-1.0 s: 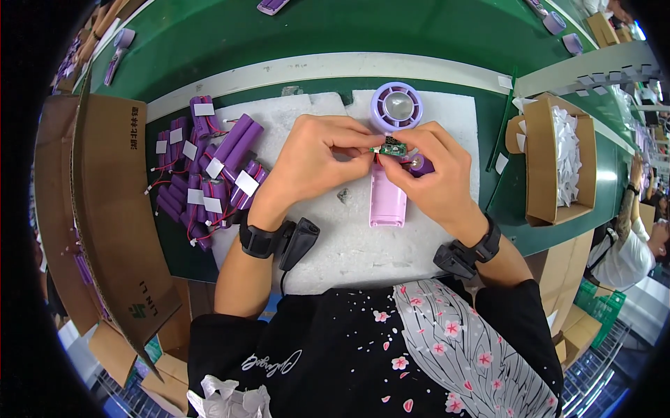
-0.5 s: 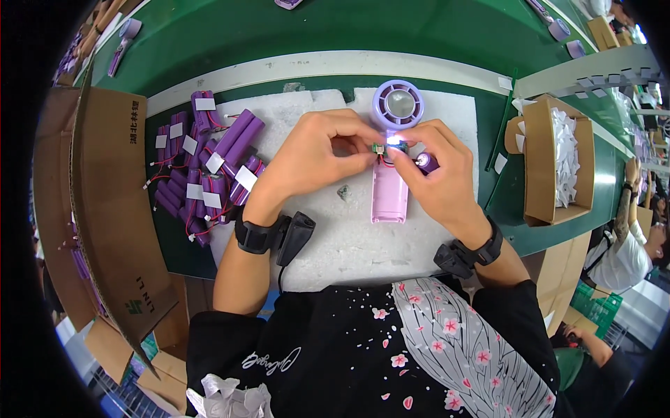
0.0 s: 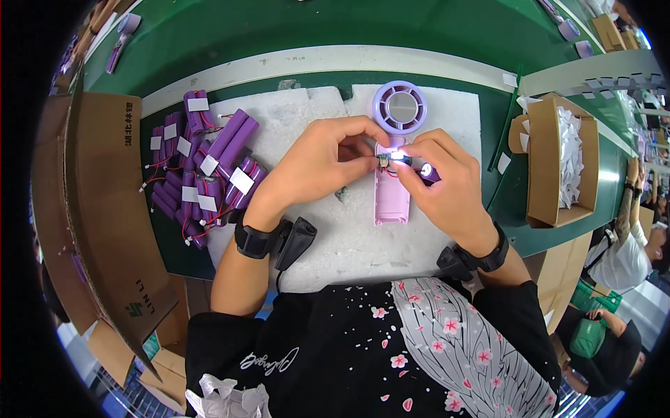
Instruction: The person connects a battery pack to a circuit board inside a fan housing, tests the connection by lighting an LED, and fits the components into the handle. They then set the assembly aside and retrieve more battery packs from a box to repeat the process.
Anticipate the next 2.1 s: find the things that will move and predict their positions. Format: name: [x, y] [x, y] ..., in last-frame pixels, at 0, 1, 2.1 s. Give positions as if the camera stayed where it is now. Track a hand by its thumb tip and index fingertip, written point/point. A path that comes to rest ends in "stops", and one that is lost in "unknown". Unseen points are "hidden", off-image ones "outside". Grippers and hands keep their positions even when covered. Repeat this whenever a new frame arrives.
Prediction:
small green circuit board: [394, 158] [411, 161] hidden
purple battery pack: [429, 173] [445, 194] [476, 159]
lilac handheld fan housing: [395, 154] [405, 145] [425, 120]
left hand: [370, 166]/[384, 148] [388, 159]/[412, 145] [423, 143]/[425, 130]
right hand: [400, 166]/[408, 153] [422, 195]/[421, 152] [474, 202]/[457, 121]

